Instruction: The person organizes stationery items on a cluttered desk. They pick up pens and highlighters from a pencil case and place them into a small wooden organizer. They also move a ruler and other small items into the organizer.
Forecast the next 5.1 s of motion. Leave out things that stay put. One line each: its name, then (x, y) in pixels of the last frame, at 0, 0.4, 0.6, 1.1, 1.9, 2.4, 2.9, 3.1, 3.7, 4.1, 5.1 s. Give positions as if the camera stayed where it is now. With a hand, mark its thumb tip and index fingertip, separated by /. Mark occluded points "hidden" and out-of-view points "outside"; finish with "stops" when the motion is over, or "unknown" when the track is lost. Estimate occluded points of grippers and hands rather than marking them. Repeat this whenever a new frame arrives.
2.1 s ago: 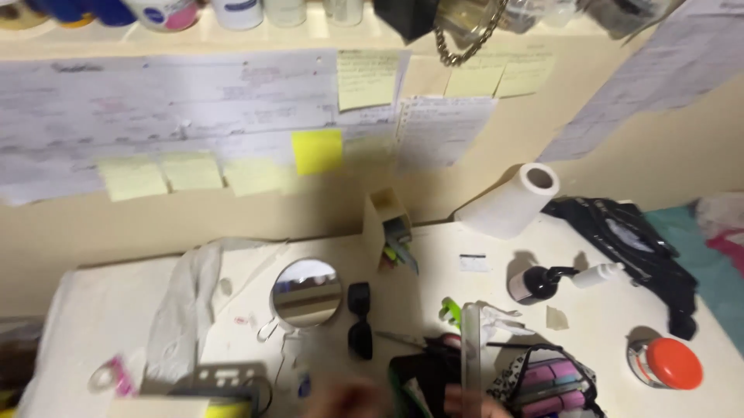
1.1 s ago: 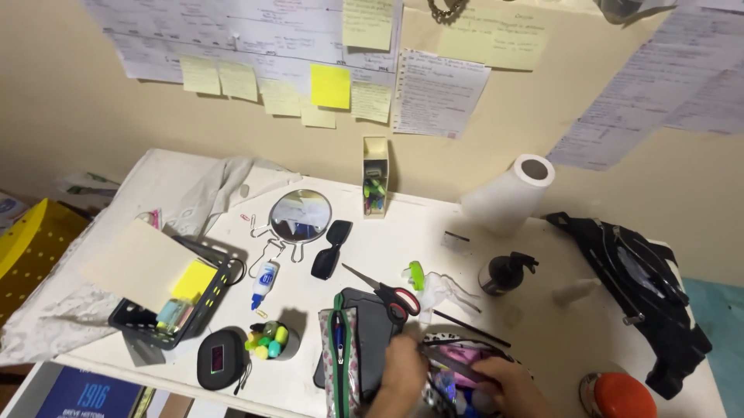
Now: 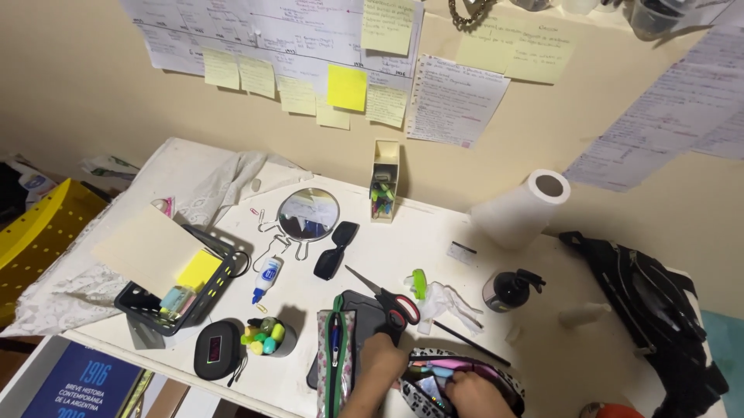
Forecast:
leopard-print pencil case: (460, 383) (452, 380) (451, 377) (436, 369) (439, 370) (445, 369) (440, 361) (455, 372) (457, 388) (462, 388) (427, 389)
small lime-green stapler: (418, 283) (418, 283) (418, 283) (418, 283) (450, 369) hidden hidden hidden (489, 391) (489, 391) hidden
left hand: (395, 357)/(395, 360) (389, 371)/(380, 362) (392, 366)/(387, 360) (390, 346)/(386, 343) (429, 410)/(432, 395) (420, 396)/(409, 381) (443, 387)/(438, 380) (433, 405)/(433, 395) (448, 390)/(451, 382) (444, 385)/(444, 383) (389, 365)/(393, 358)
right hand: (455, 399)/(450, 392) (474, 350)/(488, 356) (492, 350)/(492, 354) (476, 390)/(481, 390) (453, 380)/(441, 357) (485, 393)/(467, 370) (467, 385)/(458, 355) (466, 394)/(453, 367) (487, 384)/(495, 379) (507, 387)/(504, 381) (390, 354)/(389, 354)

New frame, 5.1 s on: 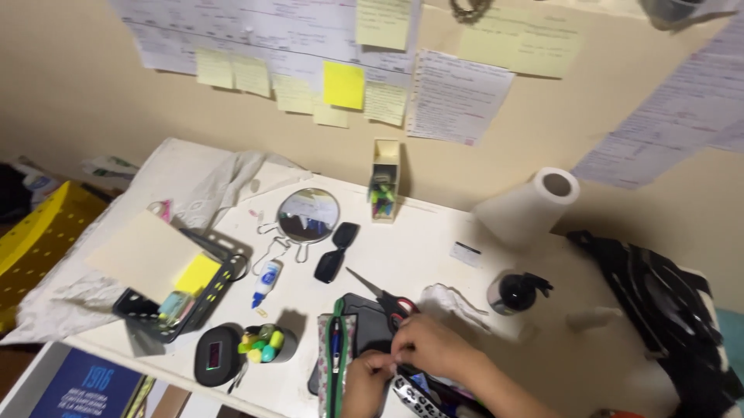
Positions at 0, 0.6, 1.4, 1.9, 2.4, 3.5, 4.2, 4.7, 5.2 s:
leopard-print pencil case: (432, 395) (437, 388) (439, 393) (431, 391) (435, 380) (484, 385) outside outside outside
left hand: (394, 367)/(399, 360) (403, 370)/(414, 366) (401, 374)/(389, 368) (412, 371)/(417, 366) (389, 366)/(404, 360) (465, 387)/(467, 366) unknown
right hand: (395, 358)/(394, 358) (408, 357)/(404, 365) (407, 379)/(403, 375) (411, 366)/(416, 370) (472, 382)/(482, 392) unknown

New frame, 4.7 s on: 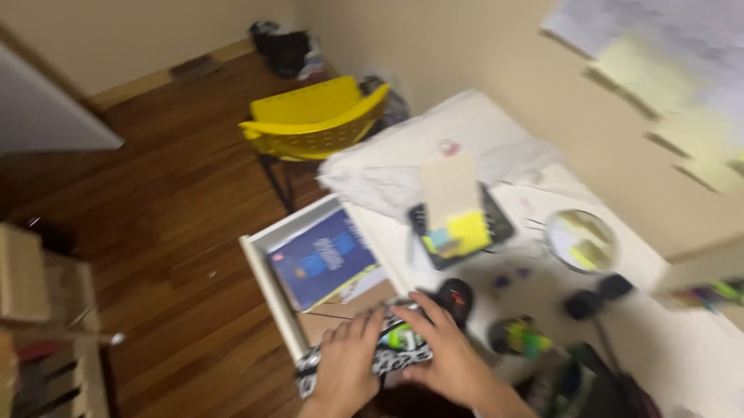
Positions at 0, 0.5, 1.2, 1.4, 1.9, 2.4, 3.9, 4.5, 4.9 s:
leopard-print pencil case: (372, 348) (342, 309) (352, 341) (354, 338) (369, 317) hidden hidden hidden hidden
pink ruler: (451, 149) (451, 149) (451, 149) (451, 149) (451, 149) (451, 149) (452, 140) (639, 302) (668, 386)
clear tape roll: (445, 146) (445, 146) (445, 146) (445, 146) (445, 146) (445, 146) (440, 119) (599, 271) (624, 310)
small grey eraser: (535, 176) (535, 176) (535, 176) (535, 176) (535, 176) (535, 176) (562, 207) (590, 260) (614, 305)
black plastic basket with sticky notes: (460, 226) (460, 226) (460, 226) (460, 226) (461, 218) (483, 234) (491, 228) stops
flat grey metal piece: (406, 250) (406, 250) (406, 250) (406, 250) (414, 248) (420, 236) hidden (426, 244) (426, 244)
left hand: (381, 377)/(382, 311) (350, 332)/(357, 282) (357, 359)/(369, 319) (362, 363)/(362, 315) (421, 272)/(406, 231) (403, 260)/(424, 231) (443, 124)/(448, 117) (612, 278)/(617, 272) (625, 313)/(631, 305)
right hand: (401, 374)/(397, 313) (382, 314)/(366, 280) (386, 328)/(380, 321) (381, 321)/(370, 310) (417, 266)/(414, 235) (467, 278)/(465, 279) (552, 203)/(550, 199) (624, 346)/(621, 354) (650, 409)/outside

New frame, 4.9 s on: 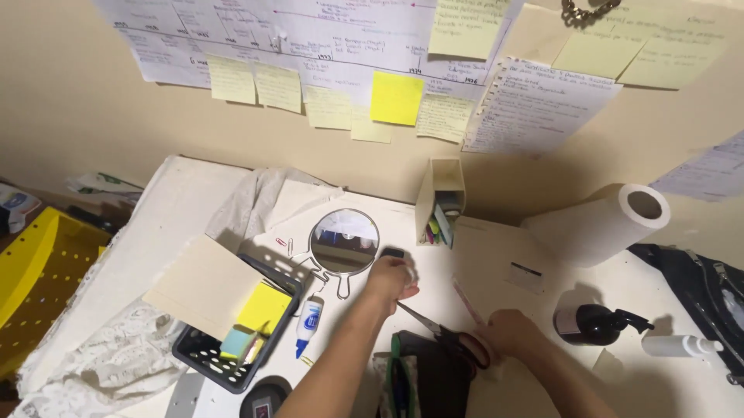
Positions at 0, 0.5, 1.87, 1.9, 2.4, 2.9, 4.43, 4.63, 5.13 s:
clear tape roll: (409, 274) (430, 300) hidden hidden hidden hidden hidden hidden hidden
small grey eraser: (404, 272) (453, 300) hidden hidden hidden hidden hidden hidden hidden
cream desk organizer with pens: (441, 202) (441, 202) (294, 275) (286, 277) (150, 323) (151, 322) hidden (95, 309) (169, 262)
red paper clip: (281, 243) (281, 243) (281, 243) (281, 243) (281, 243) (281, 243) hidden hidden (237, 260)
left hand: (408, 281)/(411, 265) (424, 290)/(433, 284) (210, 247)/(267, 216) (192, 252)/(253, 219) (24, 328)/(109, 268) (31, 331)/(107, 273) unknown
right hand: (479, 327)/(498, 340) (458, 300)/(446, 291) (343, 290)/(348, 284) (337, 295)/(336, 283) (438, 306)/(449, 307) (429, 304)/(435, 286) (299, 247)/(302, 246) (288, 251)/(289, 244) (239, 254)/(239, 260)

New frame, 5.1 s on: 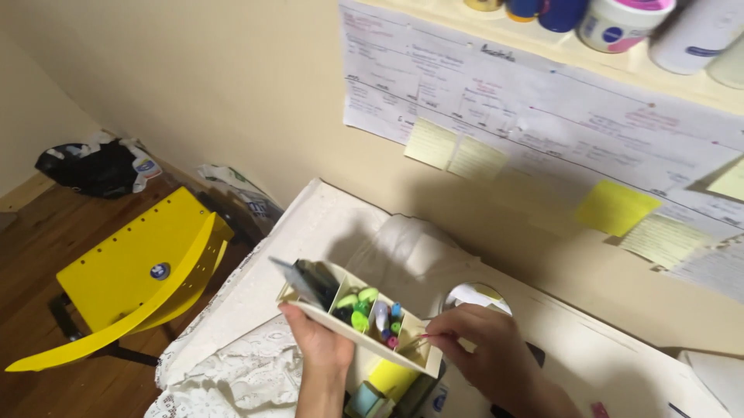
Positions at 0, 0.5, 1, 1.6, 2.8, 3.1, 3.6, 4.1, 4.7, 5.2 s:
cream desk organizer with pens: (360, 318) (356, 294) (335, 294) (338, 299) (367, 305) (340, 316) (350, 311) (364, 320) (371, 325) (399, 323)
yellow paper clip: outside outside outside outside outside outside (455, 415) (473, 399) (478, 377) hidden
left hand: (282, 310)/(321, 267) (268, 286)/(303, 239) (245, 289)/(282, 244) (253, 291)/(288, 252) (272, 298)/(330, 245) (235, 306)/(298, 251) (249, 300)/(313, 251) (274, 291)/(327, 258) (286, 294)/(338, 256) (307, 291)/(361, 253)
right hand: (432, 332)/(433, 339) (421, 295)/(425, 276) (420, 300)/(419, 297) (416, 318)/(414, 317) (469, 394)/(450, 394) outside (432, 412)/(437, 406) (470, 400)/(465, 398) (481, 364)/(493, 346) (514, 353)/(519, 333)

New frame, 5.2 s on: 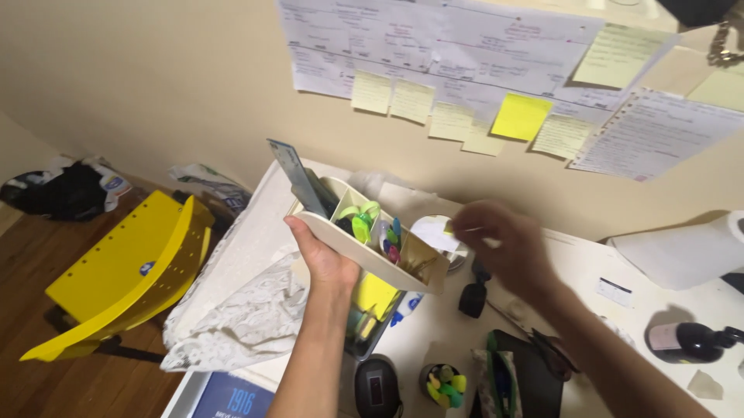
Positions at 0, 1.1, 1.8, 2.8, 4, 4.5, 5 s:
pink ruler: (569, 324) (569, 324) (569, 324) (732, 171) (610, 239) (729, 282) (527, 338)
cream desk organizer with pens: (366, 236) (429, 230) (505, 221) (528, 260) (548, 241) (554, 243) (554, 243)
left hand: (284, 216)/(327, 187) (359, 197)/(391, 179) (446, 175)/(477, 175) (503, 208)/(511, 214) (541, 226)/(539, 202) (509, 304)/(505, 302) (452, 370)/(443, 371)
right hand: (456, 233)/(456, 216) (536, 271)/(536, 232) (535, 254)/(528, 235) (729, 181)/(734, 176) (583, 242)/(590, 261) outside/(721, 240) (517, 313)/(513, 292)

